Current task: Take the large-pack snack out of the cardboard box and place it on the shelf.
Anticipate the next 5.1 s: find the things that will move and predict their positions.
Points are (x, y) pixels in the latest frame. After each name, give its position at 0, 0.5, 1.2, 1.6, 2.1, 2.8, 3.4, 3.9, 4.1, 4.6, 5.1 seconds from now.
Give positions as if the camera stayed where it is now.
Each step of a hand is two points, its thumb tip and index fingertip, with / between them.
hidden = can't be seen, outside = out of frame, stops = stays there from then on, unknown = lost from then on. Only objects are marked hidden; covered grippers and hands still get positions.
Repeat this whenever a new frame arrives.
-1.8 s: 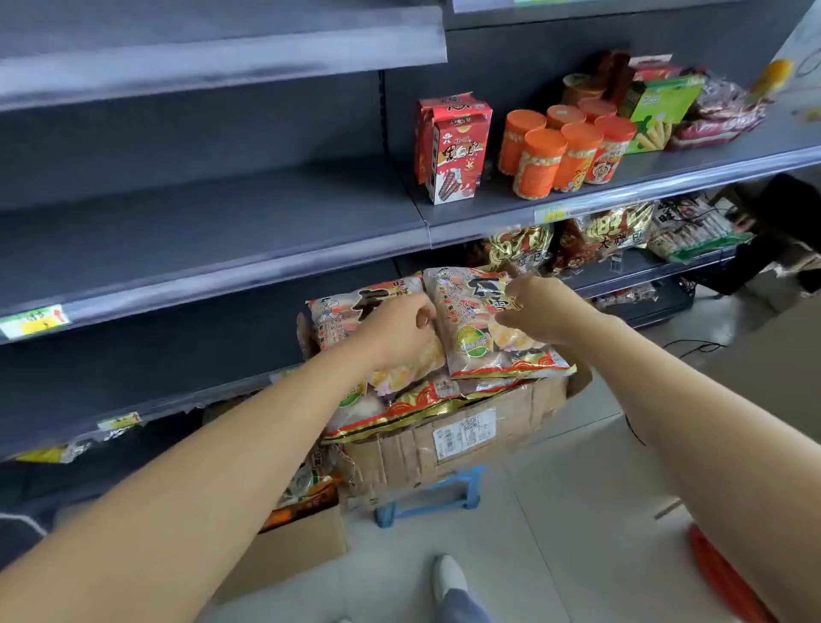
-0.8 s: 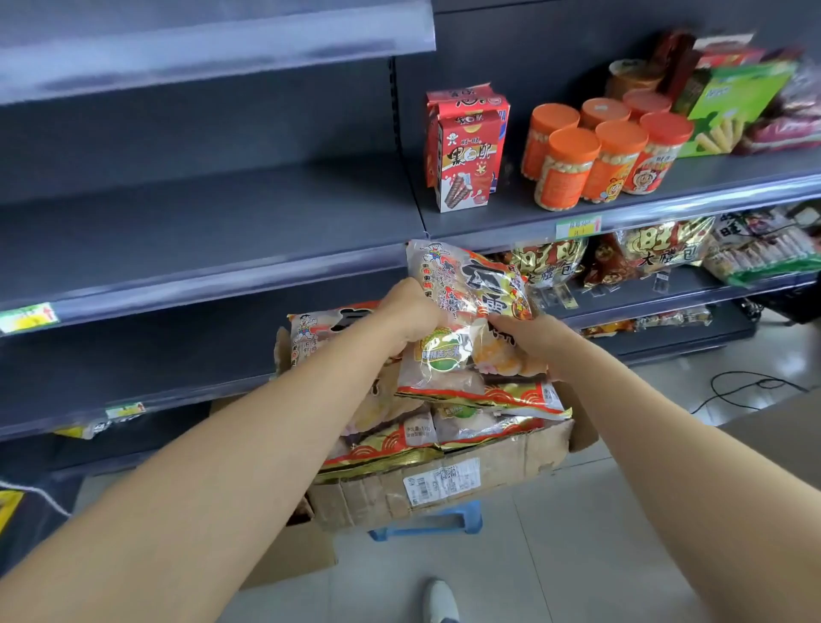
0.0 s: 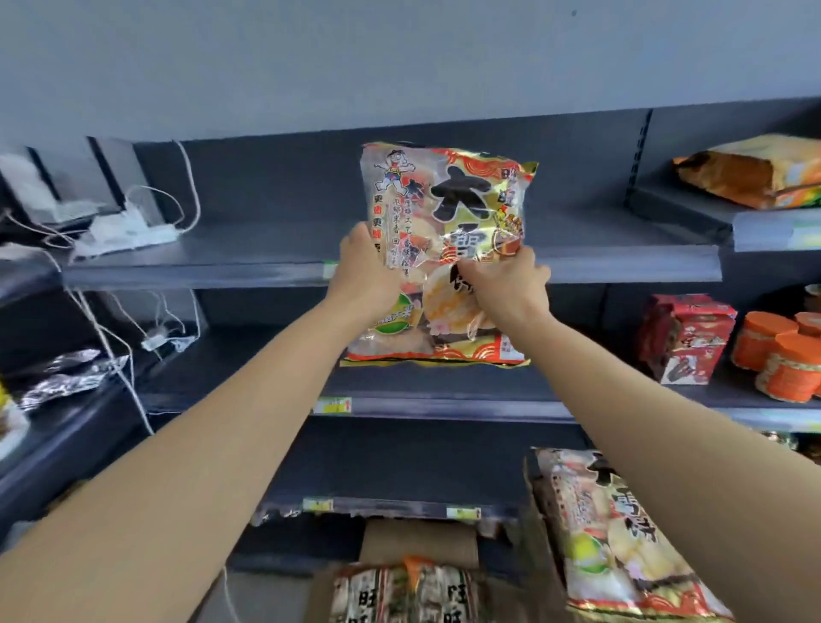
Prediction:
large white and gold rice cracker pack: (443, 257) (276, 181) (233, 175) (247, 178) stops
large white and gold rice cracker pack: (618, 537) (618, 537) (618, 537) (618, 537) (618, 537) (618, 537) (618, 537) (617, 525) (619, 526) (623, 449) (495, 230)
left hand: (405, 266)/(387, 233) (245, 200)/(209, 161) (208, 190)/(192, 167) (222, 190)/(211, 172) (225, 189)/(216, 177) (317, 189)/(323, 168) (558, 414)/(565, 401) (592, 509)/(569, 492) (592, 511)/(574, 498) (594, 431)/(581, 421) (468, 219)/(455, 210)
right hand: (460, 254)/(514, 249) (300, 201)/(332, 168) (245, 192)/(271, 163) (255, 196)/(281, 165) (258, 196)/(284, 169) (342, 202)/(354, 183) (617, 418)/(639, 413) (648, 510)/(681, 519) (643, 506)/(680, 520) (644, 418)/(700, 428) (518, 196)/(567, 187)

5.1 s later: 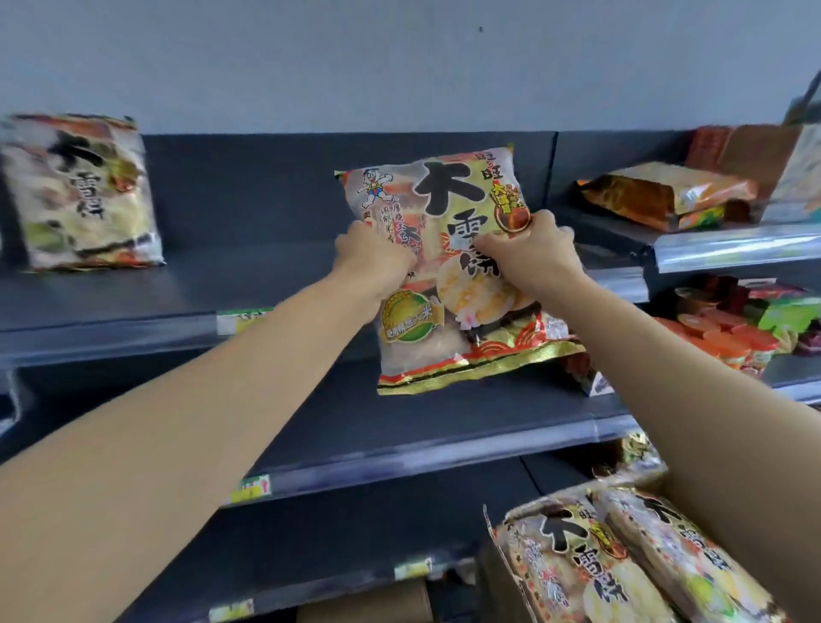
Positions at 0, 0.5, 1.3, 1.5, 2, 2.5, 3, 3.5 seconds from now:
large white and gold rice cracker pack: (455, 270) (204, 162) (211, 202) (216, 206) (215, 210) (209, 210) (206, 204) (206, 204)
left hand: (417, 255)/(395, 241) (158, 174)/(113, 128) (165, 207)/(152, 175) (168, 205)/(154, 177) (163, 203)/(152, 184) (145, 203)/(137, 181) (275, 227)/(285, 195) (532, 434)/(539, 409)
right hand: (477, 227)/(524, 215) (219, 149)/(273, 133) (225, 194)/(256, 181) (230, 198)/(260, 185) (229, 202)/(257, 185) (219, 210)/(241, 192) (311, 240)/(327, 218) (576, 426)/(589, 416)

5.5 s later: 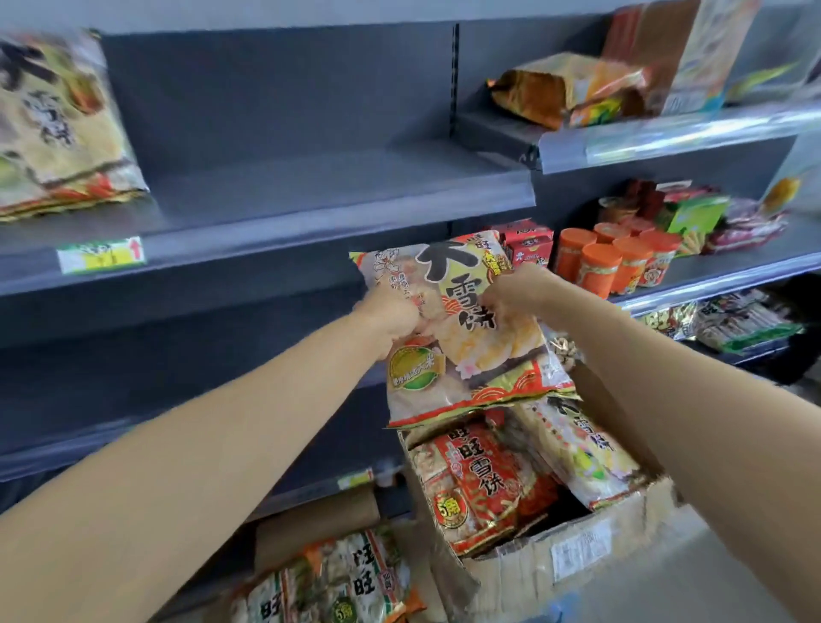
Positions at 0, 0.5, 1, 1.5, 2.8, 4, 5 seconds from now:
large white and gold rice cracker pack: (462, 328) (265, 109) (192, 73) (192, 88) stops
large white and gold rice cracker pack: (577, 443) (577, 443) (577, 443) (577, 443) (577, 443) (579, 436) (487, 190)
left hand: (425, 322)/(414, 311) (234, 136)/(183, 86) (141, 100)/(97, 46) (155, 113)/(126, 77) (499, 305)/(501, 291) (566, 440)/(531, 412) (429, 181)/(416, 164)
right hand: (481, 298)/(496, 295) (284, 87)/(327, 75) (220, 79)/(253, 58) (226, 99)/(243, 67) (527, 279)/(521, 275) (605, 418)/(617, 419) (505, 172)/(514, 180)

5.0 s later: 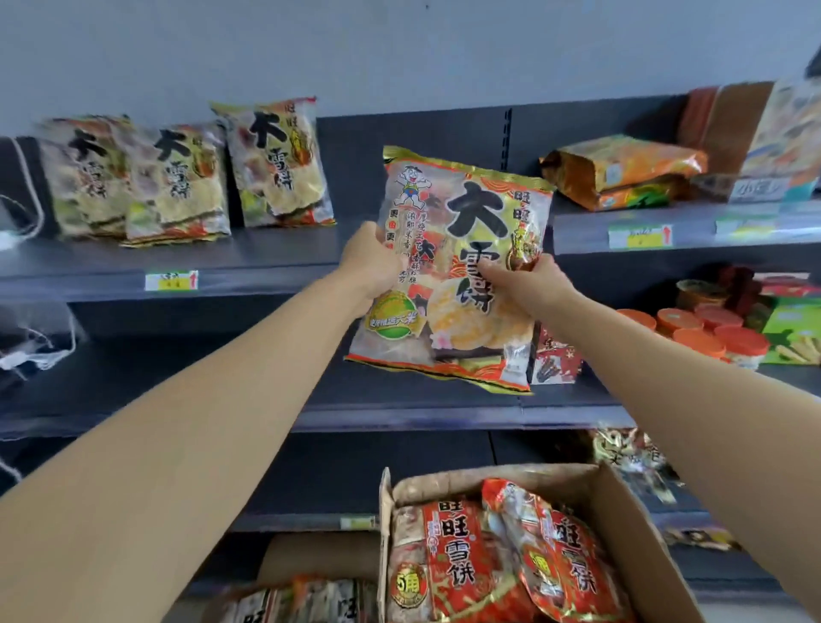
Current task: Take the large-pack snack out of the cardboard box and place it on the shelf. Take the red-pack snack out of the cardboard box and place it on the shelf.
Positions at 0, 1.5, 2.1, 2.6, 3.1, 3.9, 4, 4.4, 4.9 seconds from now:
large white and gold rice cracker pack: (455, 270) (379, 172) (376, 187) stops
red rice cracker pack: (558, 552) (558, 552) (558, 552) (558, 552) (555, 552) (555, 565) (557, 566) (538, 509) (311, 417)
left hand: (401, 256)/(394, 240) (338, 178)/(339, 168) (350, 175)/(353, 161) (455, 398)/(462, 387) (538, 537)/(525, 527) (510, 525)/(503, 515) (513, 520)/(508, 511) (507, 462)/(502, 455) (238, 403)/(246, 402)
right hand: (468, 256)/(505, 261) (390, 163)/(414, 151) (385, 184)/(393, 168) (484, 389)/(489, 375) (573, 531)/(591, 547) (582, 553)/(590, 567) (579, 548)/(596, 565) (559, 482)/(569, 522) (336, 406)/(351, 409)

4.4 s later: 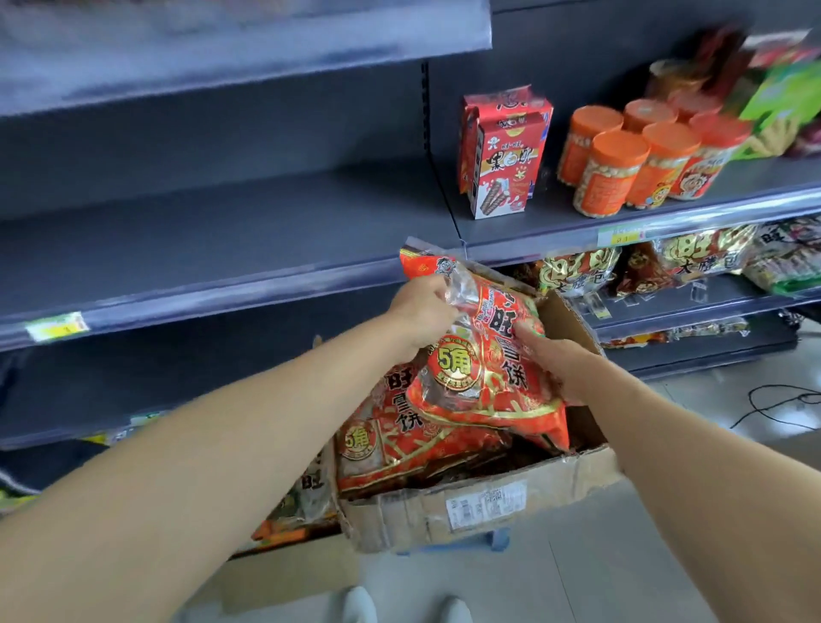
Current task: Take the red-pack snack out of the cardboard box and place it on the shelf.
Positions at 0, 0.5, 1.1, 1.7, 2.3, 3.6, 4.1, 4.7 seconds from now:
red rice cracker pack: (485, 353) (130, 307) outside outside outside outside stops
left hand: (447, 313)/(439, 306) (42, 297)/(54, 294) outside outside outside outside (63, 291)/(94, 283) (323, 385)/(325, 386)
right hand: (508, 324)/(517, 361) (201, 279)/(232, 280) outside outside outside outside (147, 295)/(165, 270) (403, 388)/(412, 400)

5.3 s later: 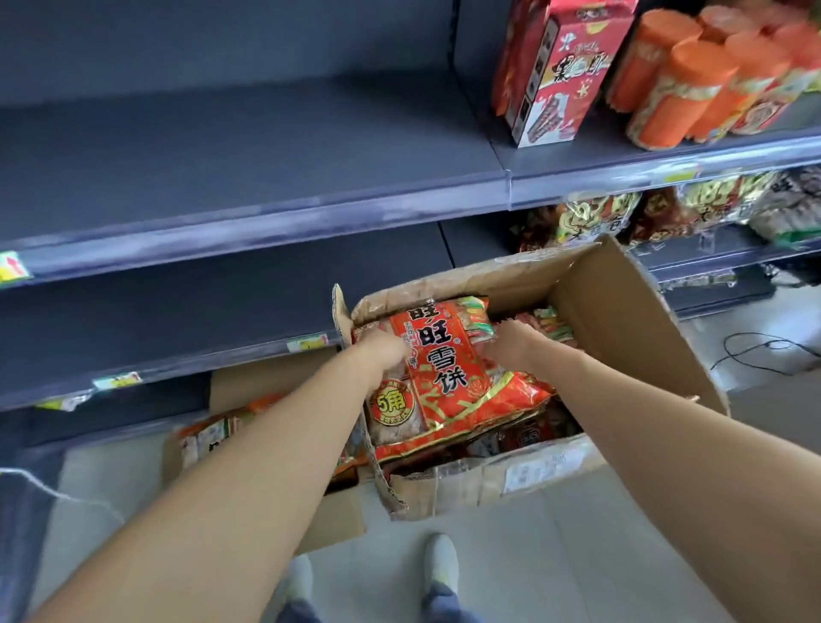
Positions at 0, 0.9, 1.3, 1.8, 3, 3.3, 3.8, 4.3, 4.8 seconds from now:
red rice cracker pack: (443, 372) (504, 354) (339, 275) outside outside outside outside outside outside
left hand: (409, 355)/(394, 353) (459, 345)/(430, 329) (189, 258)/(161, 216) outside outside outside outside outside outside/(38, 239)
right hand: (477, 353)/(488, 357) (530, 334)/(561, 351) (298, 267)/(367, 271) outside outside outside outside outside (176, 259)/(205, 242)

